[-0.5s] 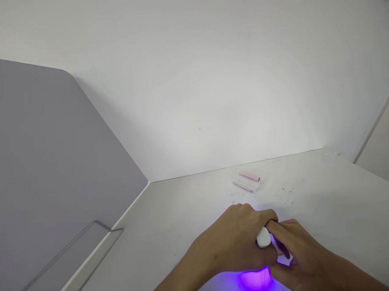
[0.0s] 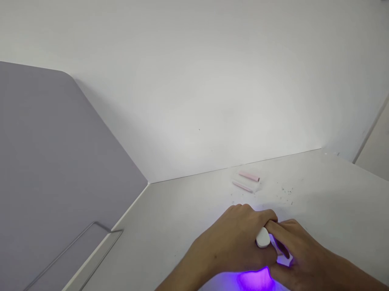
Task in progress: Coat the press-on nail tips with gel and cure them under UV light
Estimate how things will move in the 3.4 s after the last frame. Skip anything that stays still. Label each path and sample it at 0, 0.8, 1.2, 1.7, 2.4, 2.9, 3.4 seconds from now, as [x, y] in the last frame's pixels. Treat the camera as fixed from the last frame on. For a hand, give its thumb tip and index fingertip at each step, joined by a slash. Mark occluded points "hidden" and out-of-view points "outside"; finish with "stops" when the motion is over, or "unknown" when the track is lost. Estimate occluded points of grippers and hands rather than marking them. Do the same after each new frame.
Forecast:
left hand: [267, 254]/[267, 244] [269, 253]/[273, 245] [276, 257]/[274, 244] [275, 256]/[274, 246] [295, 290]/[267, 249] outside/[267, 249] [276, 258]/[269, 246]
right hand: [281, 256]/[281, 257] [274, 251]/[271, 257] [272, 250]/[269, 254] [274, 251]/[271, 257] [270, 260]/[280, 262] [264, 254]/[269, 261] [281, 247]/[272, 255]

